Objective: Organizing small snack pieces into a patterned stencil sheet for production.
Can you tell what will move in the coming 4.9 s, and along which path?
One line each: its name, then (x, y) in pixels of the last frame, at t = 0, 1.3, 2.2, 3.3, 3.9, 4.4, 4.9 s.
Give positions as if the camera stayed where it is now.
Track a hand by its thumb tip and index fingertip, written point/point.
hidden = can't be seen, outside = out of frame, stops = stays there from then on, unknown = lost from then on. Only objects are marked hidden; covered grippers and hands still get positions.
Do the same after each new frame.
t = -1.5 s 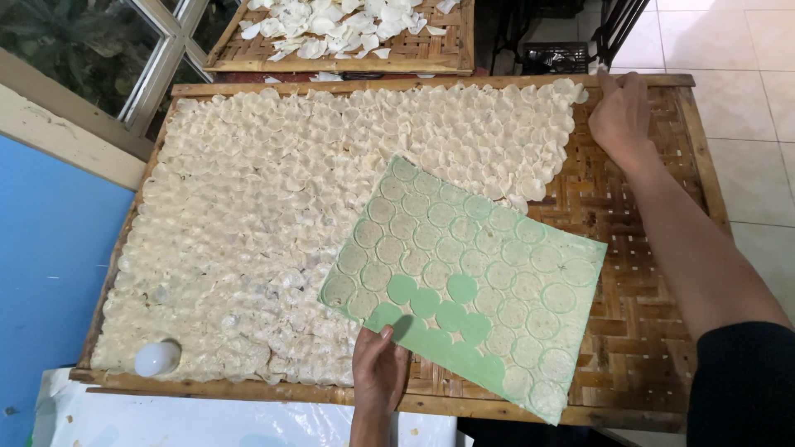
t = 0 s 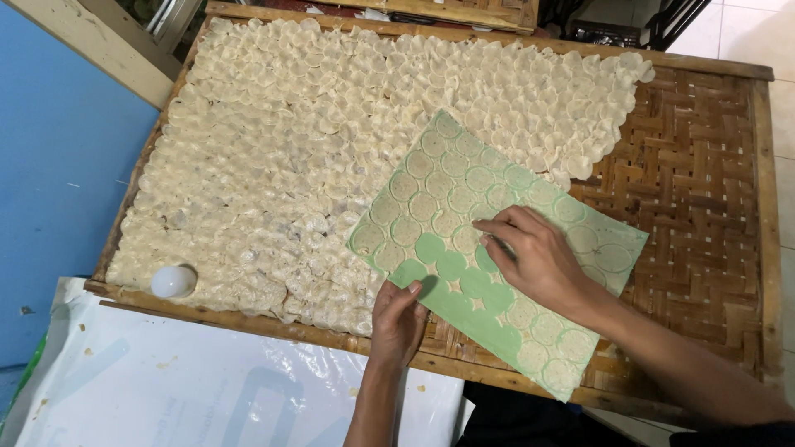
round pale snack piece: (466, 238) (468, 240) (639, 86) hidden hidden hidden hidden
right hand: (490, 241)/(480, 227) (479, 244)/(473, 237) (642, 97)/(641, 91) (615, 121)/(617, 96) (502, 225)/(494, 209) (497, 220)/(498, 192) (498, 219)/(495, 209)

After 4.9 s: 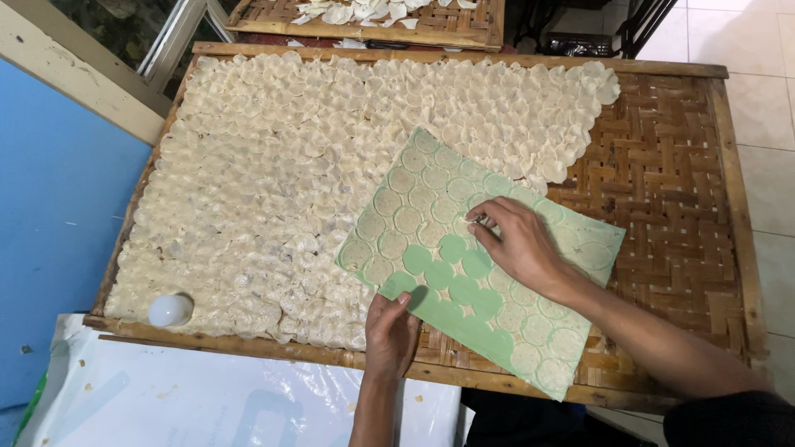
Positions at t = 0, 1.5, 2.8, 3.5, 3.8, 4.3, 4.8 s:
round pale snack piece: (431, 233) (431, 233) (435, 232) (547, 144) (605, 113) stops
left hand: (405, 300)/(406, 273) (403, 297)/(402, 285) (408, 294)/(408, 272) (404, 297)/(404, 281) (403, 299)/(401, 292) (405, 300)/(404, 286) (404, 300)/(401, 299)
right hand: (478, 228)/(474, 218) (475, 226)/(467, 220) (441, 235)/(438, 229) (552, 152)/(556, 139) (604, 115)/(613, 108) (613, 109)/(613, 110) (618, 108)/(620, 104)

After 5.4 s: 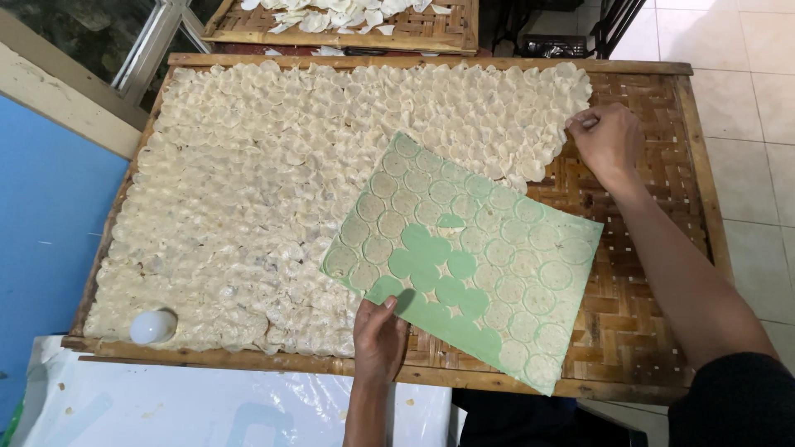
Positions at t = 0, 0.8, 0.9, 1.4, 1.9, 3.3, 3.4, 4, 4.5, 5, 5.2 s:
round pale snack piece: (575, 122) (578, 116) (574, 121) (577, 117) (578, 120) (601, 140) (602, 140) (578, 124) (578, 124) (579, 122) (580, 113)
torn snack fragment: hidden hidden hidden hidden hidden (622, 114) (626, 115) (601, 81) (598, 108) (603, 109) (600, 98)
left hand: (389, 304)/(381, 314) (391, 303)/(393, 281) (390, 303)/(390, 292) (391, 304)/(393, 287) (390, 303)/(380, 315) (389, 298)/(390, 286) (389, 298)/(391, 286) (389, 300)/(381, 307) (390, 299)/(392, 279) (389, 300)/(381, 309) (391, 299)/(392, 285)
right hand: (576, 123)/(579, 120) (579, 121)/(583, 121) (571, 123)/(581, 124) (579, 122)/(583, 122) (587, 123)/(588, 120) (631, 123)/(634, 122) (634, 119)/(635, 119) (611, 85)/(611, 82) (606, 116)/(607, 98) (593, 116)/(596, 116) (597, 107)/(598, 105)

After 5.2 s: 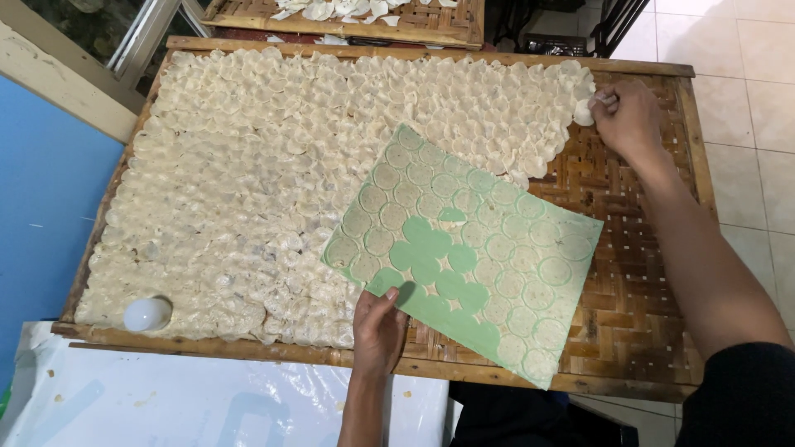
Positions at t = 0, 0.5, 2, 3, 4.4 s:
round pale snack piece: (584, 113) (588, 97) (581, 104) stops
torn snack fragment: (604, 98) hidden (607, 82) hidden hidden
left hand: (392, 295)/(393, 281) (392, 295)/(389, 297) (393, 298)/(387, 294) (400, 289)/(399, 263) (399, 286)/(398, 262)
right hand: (600, 107)/(602, 105) (611, 98)/(596, 79) (619, 95)/(614, 87) (450, 250)/(445, 246) (469, 254)/(460, 257)

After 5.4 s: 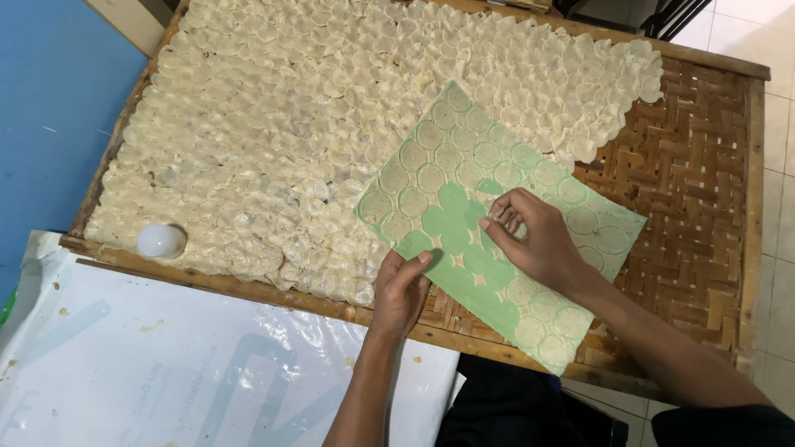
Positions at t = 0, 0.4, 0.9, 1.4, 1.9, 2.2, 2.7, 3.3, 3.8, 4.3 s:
round pale snack piece: (412, 202) (412, 202) (412, 202) (412, 202) (412, 202) (412, 202) (412, 202) (412, 202) (415, 208) (435, 216)
right hand: (487, 225)/(493, 220) (487, 230)/(488, 212) (494, 239)/(479, 226) (506, 264)/(494, 257) (452, 233)/(433, 213) (442, 215)/(411, 194) (432, 204)/(416, 191) (437, 201)/(418, 191) (423, 208)/(420, 202) (441, 211)/(439, 211)

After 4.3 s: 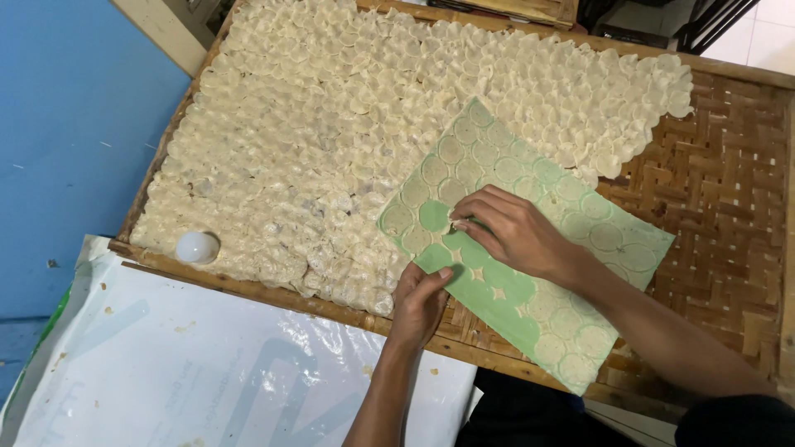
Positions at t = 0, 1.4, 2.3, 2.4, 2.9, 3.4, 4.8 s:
green stencil sheet: (522, 246) (522, 328) (550, 325) (550, 326) (556, 327) (561, 324) (562, 330)
round pale snack piece: (455, 225) (602, 158) (606, 175) stops
round pale snack piece: (416, 240) (416, 240) (416, 240) (416, 240) (416, 240) (461, 353) (647, 164)
left hand: (450, 275)/(449, 246) (455, 397)/(445, 357) (488, 384)/(483, 363) (490, 383)/(486, 362) (493, 385)/(494, 369) (496, 389)/(496, 381) (497, 392)/(494, 376)
right hand: (461, 221)/(459, 221) (614, 154)/(614, 146) (627, 187)/(616, 150) (572, 230)/(560, 206) (468, 352)/(453, 328) (466, 363)/(461, 351) (649, 163)/(649, 152)

